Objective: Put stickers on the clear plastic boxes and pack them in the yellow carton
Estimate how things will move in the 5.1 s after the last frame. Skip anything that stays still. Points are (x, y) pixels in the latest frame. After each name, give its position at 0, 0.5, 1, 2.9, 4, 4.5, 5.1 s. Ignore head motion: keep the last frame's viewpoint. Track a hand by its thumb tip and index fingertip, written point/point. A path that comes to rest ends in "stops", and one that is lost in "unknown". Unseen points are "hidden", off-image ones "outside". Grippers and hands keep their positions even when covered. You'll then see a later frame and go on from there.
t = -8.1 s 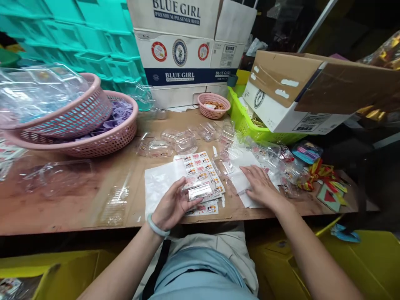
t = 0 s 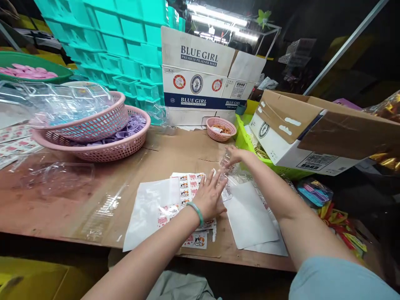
clear plastic box: (220, 185) (202, 173) outside hidden hidden hidden hidden
clear plastic box with cartoon sticker: (227, 160) (223, 158) (95, 181) hidden hidden hidden hidden
clear plastic box with cartoon sticker: hidden hidden hidden hidden hidden (207, 195) (133, 212)
white backing paper sheet: (250, 215) (250, 215) (250, 215) (250, 215) (250, 215) (244, 221) (175, 186)
left hand: (223, 210)/(227, 181) (208, 175)/(207, 162) outside unknown
right hand: (226, 169)/(225, 145) (219, 158)/(218, 148) (79, 177)/(78, 164) unknown

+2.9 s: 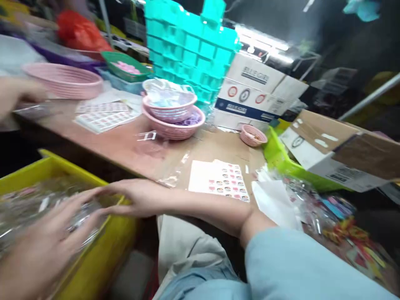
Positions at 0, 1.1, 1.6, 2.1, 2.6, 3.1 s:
clear plastic box with cartoon sticker: hidden hidden (254, 174) (212, 168) (245, 180) (272, 176)
white backing paper sheet: (275, 203) (275, 203) (274, 205) (221, 167) (207, 166) (207, 166)
right hand: (105, 213)/(88, 204) (250, 158)/(245, 151) (282, 234)/(280, 206) (225, 187)/(223, 175) (260, 175)/(256, 162) (318, 189)/(333, 189)

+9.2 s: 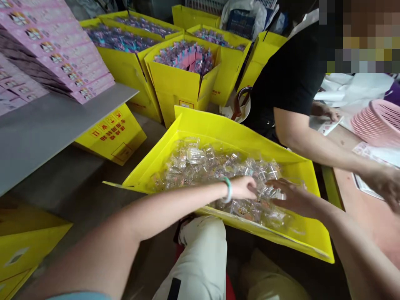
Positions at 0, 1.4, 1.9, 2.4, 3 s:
left hand: (260, 200)/(258, 189) (187, 136)/(186, 136) unknown

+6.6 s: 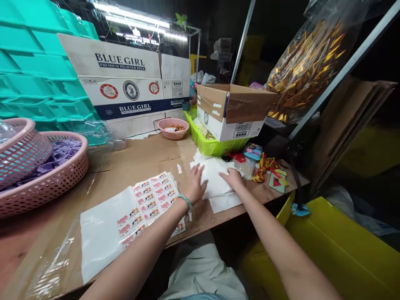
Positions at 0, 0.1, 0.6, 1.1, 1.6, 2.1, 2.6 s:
small black round object: hidden hidden (236, 147) (224, 164) stops
empty yellow carton: (331, 250) (331, 250) (331, 250) (331, 250) outside outside outside
left hand: (205, 180)/(202, 166) (216, 182)/(210, 169) (226, 177)/(220, 166) (236, 180)/(232, 168) (273, 251)/(282, 233) (249, 215)/(261, 207) (254, 228)/(261, 206)

